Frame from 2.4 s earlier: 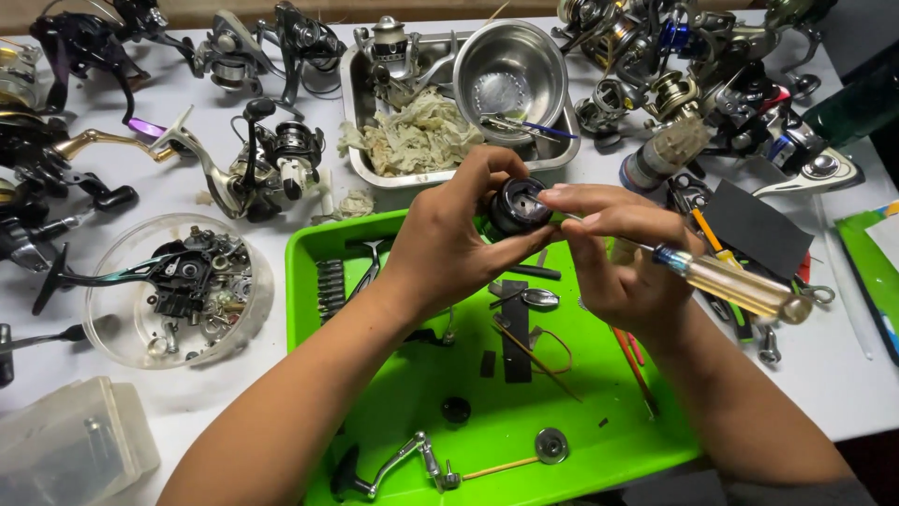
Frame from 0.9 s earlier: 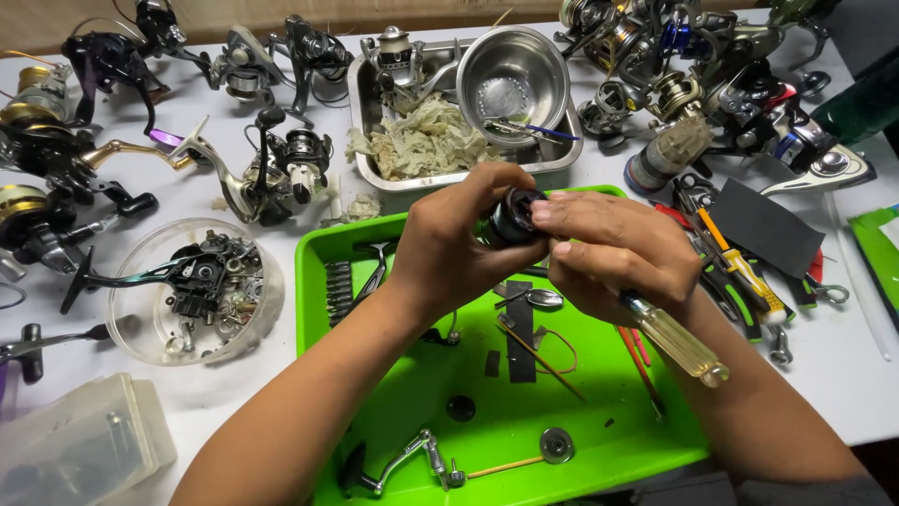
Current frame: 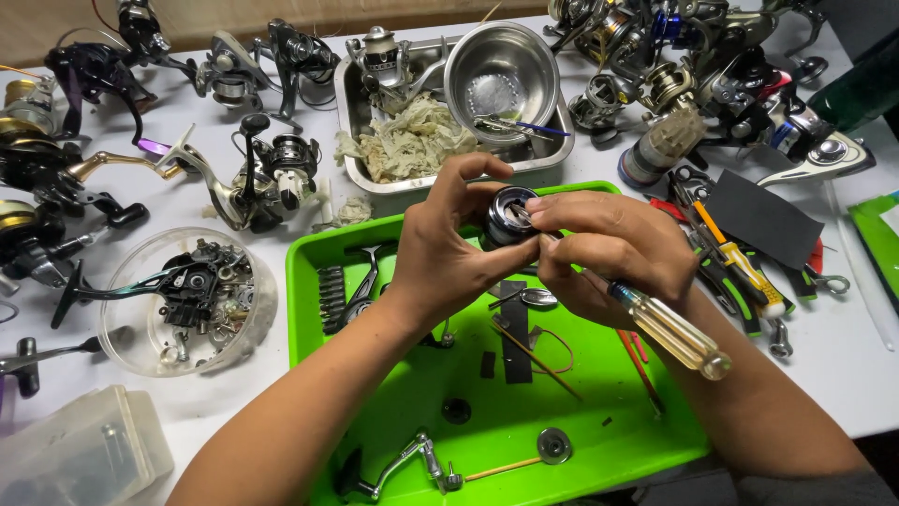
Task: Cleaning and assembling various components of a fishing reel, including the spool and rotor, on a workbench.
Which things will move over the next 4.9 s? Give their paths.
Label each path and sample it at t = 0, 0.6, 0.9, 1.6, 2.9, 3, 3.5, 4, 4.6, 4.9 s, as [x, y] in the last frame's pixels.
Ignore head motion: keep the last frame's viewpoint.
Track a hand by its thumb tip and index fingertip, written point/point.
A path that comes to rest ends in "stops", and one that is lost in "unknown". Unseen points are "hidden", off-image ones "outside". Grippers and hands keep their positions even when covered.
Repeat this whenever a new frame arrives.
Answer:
black and silver reel spool: [511, 216] [512, 213] [507, 210] [512, 218] [510, 194] [508, 193] [504, 207] [503, 211] [501, 211] [496, 205]
screwdriver with clear amber handle: [625, 294] [680, 281] [687, 250] [699, 230] [692, 171] [689, 172] [647, 249] [619, 277] [627, 273] [700, 221]
left hand: [542, 238]/[505, 179] [544, 244]/[507, 181] [540, 244]/[524, 177] [535, 248]/[540, 158] [537, 227]/[504, 123] [536, 224]/[515, 140] [543, 231]/[533, 158] [539, 231]/[533, 157] [537, 229]/[529, 155] [546, 235]/[513, 138]
right hand: [543, 250]/[552, 250] [565, 235]/[584, 240] [573, 222]/[596, 219] [578, 218]/[603, 214] [588, 176]/[614, 171] [586, 177]/[611, 168] [552, 221]/[570, 225] [533, 237]/[542, 243] [537, 238]/[544, 239] [587, 198]/[612, 193]

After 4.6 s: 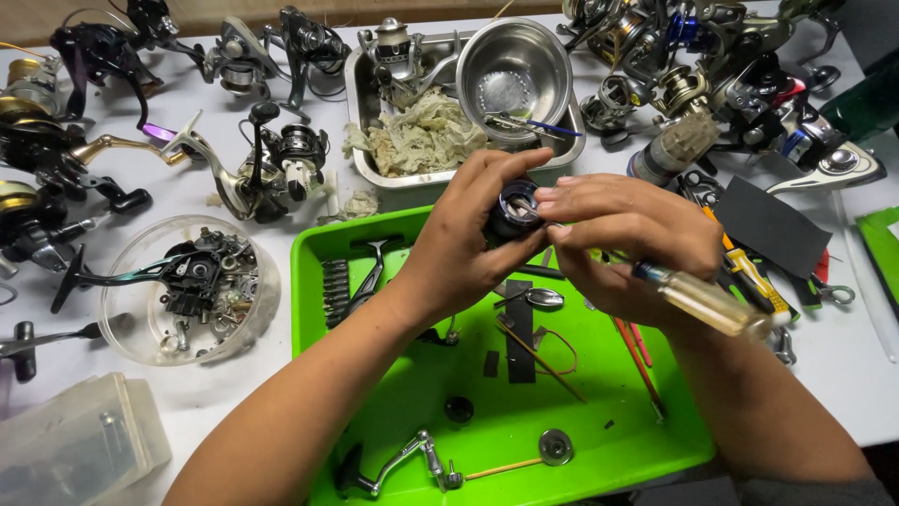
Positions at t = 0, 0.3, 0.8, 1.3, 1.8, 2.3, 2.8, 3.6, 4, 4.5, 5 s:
black and silver reel spool: [515, 208] [511, 201] [510, 203] [512, 205] [489, 187] [454, 163] [519, 222] [585, 344] [556, 397] [496, 448] [497, 449]
screwdriver with clear amber handle: [652, 274] [730, 224] [740, 208] [676, 210] [806, 196] [565, 341] [551, 360] stops
left hand: [550, 227]/[546, 152] [560, 234]/[531, 135] [556, 225]/[533, 144] [552, 222]/[539, 152] [542, 213]/[519, 144] [503, 179]/[483, 147] [553, 272]/[516, 123] [440, 356]/[431, 267] [433, 333]/[422, 271] [351, 300]/[377, 266] [336, 270]/[293, 235]
right hand: [554, 237]/[561, 238] [604, 198]/[632, 194] [611, 196]/[628, 189] [569, 205]/[571, 198] [648, 192]/[659, 174] [588, 387]/[583, 355] [547, 286]/[548, 214] [576, 376]/[564, 325] [555, 457]/[536, 394] [508, 476]/[473, 455] [471, 306]/[473, 299]

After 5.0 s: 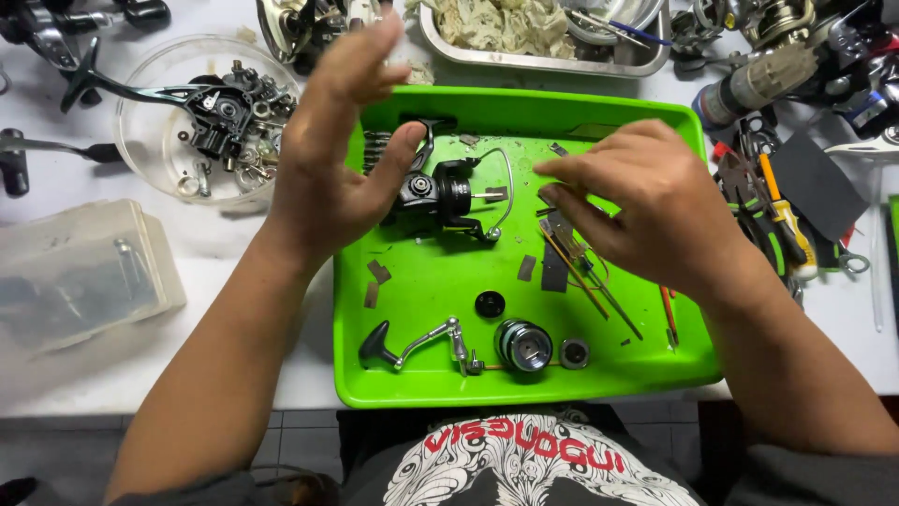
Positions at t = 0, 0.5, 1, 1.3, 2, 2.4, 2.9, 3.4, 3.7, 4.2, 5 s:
black reel body with rotor and wire bail: [438, 193] [438, 193] [448, 202] [450, 190] [515, 39] [600, 82] [600, 117] [548, 79] [516, 60] [524, 64] [535, 101]
left hand: [413, 122]/[394, 53] [467, 261]/[486, 158] [452, 249]/[478, 155] [454, 236]/[481, 143] outside [600, 140]/[586, 8] [555, 143]/[583, 73] [585, 139]/[566, 35] [562, 94]/outside [560, 110]/outside [578, 151]/[555, 21]
right hand: [548, 192]/[556, 183] [566, 167]/[561, 118] [567, 162]/[555, 116] [570, 163]/[562, 115] [610, 119]/[570, 89] [647, 70]/[608, 58] [658, 86]/[618, 77] [588, 104]/[560, 82] [602, 101]/[580, 91] [615, 99]/[594, 99] [882, 226]/[893, 190]

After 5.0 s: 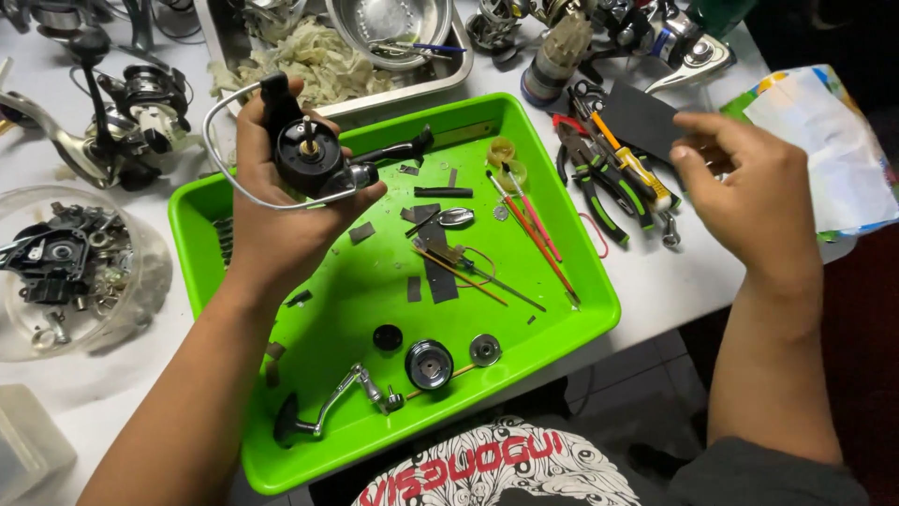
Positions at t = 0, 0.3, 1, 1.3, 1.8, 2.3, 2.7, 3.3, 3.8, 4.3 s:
dark sandpaper sheet: [642, 121] [642, 121] [642, 121] [647, 120] [642, 122] [589, 108] [545, 94] [521, 74] stops
left hand: [378, 184]/[298, 85] [374, 180]/[300, 92] [374, 182]/[301, 96] [367, 181]/[294, 95] [365, 180]/[290, 96] stops
right hand: [680, 150]/[675, 116] [651, 153]/[646, 138] [641, 160]/[642, 149] [674, 129]/[698, 101] [699, 128]/[703, 97] [636, 117]/[630, 88] [601, 122]/[587, 101] [585, 74]/[585, 56] [646, 166]/[638, 164] [640, 161]/[633, 166]

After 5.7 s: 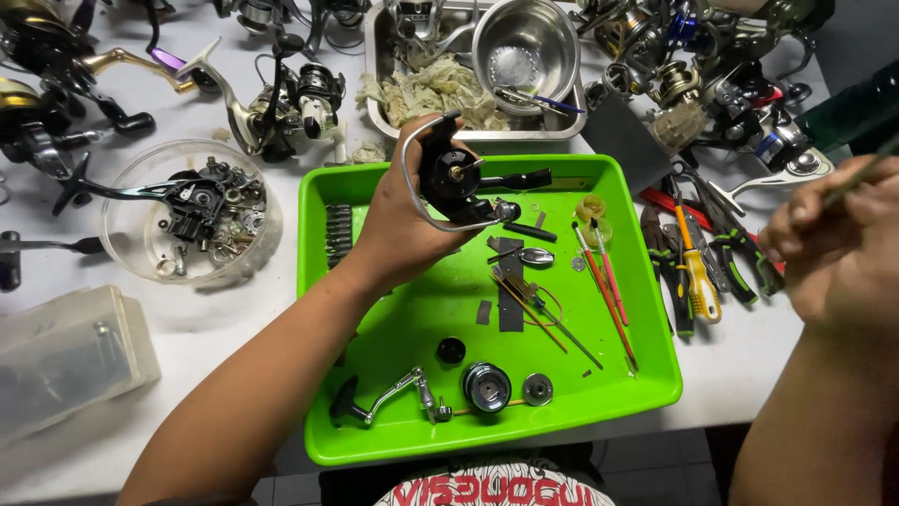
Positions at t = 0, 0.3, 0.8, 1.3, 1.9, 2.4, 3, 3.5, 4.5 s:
black reel body with rotor and wire bail: [454, 180] [457, 178] [460, 182] [465, 190] [466, 195] [465, 198] [467, 199] [468, 203] [471, 209]
steel offset ring wrench: [847, 186] [583, 180] [537, 201] [537, 211] [537, 211] [533, 210] [536, 213] [537, 215] [544, 218]
left hand: [500, 217]/[459, 126] [498, 214]/[457, 123] [485, 207]/[455, 125] [487, 216]/[467, 135] [489, 226]/[476, 136] [503, 233]/[474, 152] [498, 240]/[477, 163] [501, 246]/[480, 167] [505, 255]/[493, 156]
right hand: [842, 193]/[832, 187] [613, 204]/[589, 197] [564, 211]/[546, 211] [550, 220]/[532, 214] [548, 216]/[530, 199] [545, 227]/[522, 197] [550, 229]/[531, 196] [552, 231]/[533, 202] [559, 225]/[530, 208]

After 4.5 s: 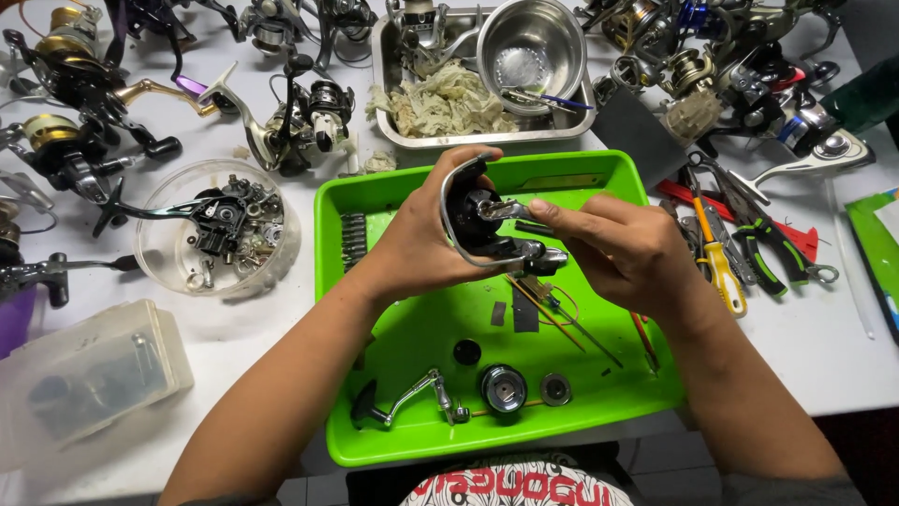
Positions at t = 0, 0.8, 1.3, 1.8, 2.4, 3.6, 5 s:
steel offset ring wrench: [548, 221] [534, 219] [545, 229] [547, 231] [555, 212] [543, 214] [531, 296]
left hand: [511, 259]/[495, 162] [507, 232]/[460, 168] [513, 263]/[505, 162] [511, 266]/[498, 180] [512, 252]/[496, 160] [515, 246]/[490, 150] [501, 230]/[489, 155]
right hand: [564, 227]/[533, 212] [543, 231]/[514, 206] [558, 232]/[535, 214] [560, 229]/[532, 213] [560, 222]/[538, 200] [550, 230]/[525, 197] [546, 222]/[553, 192]

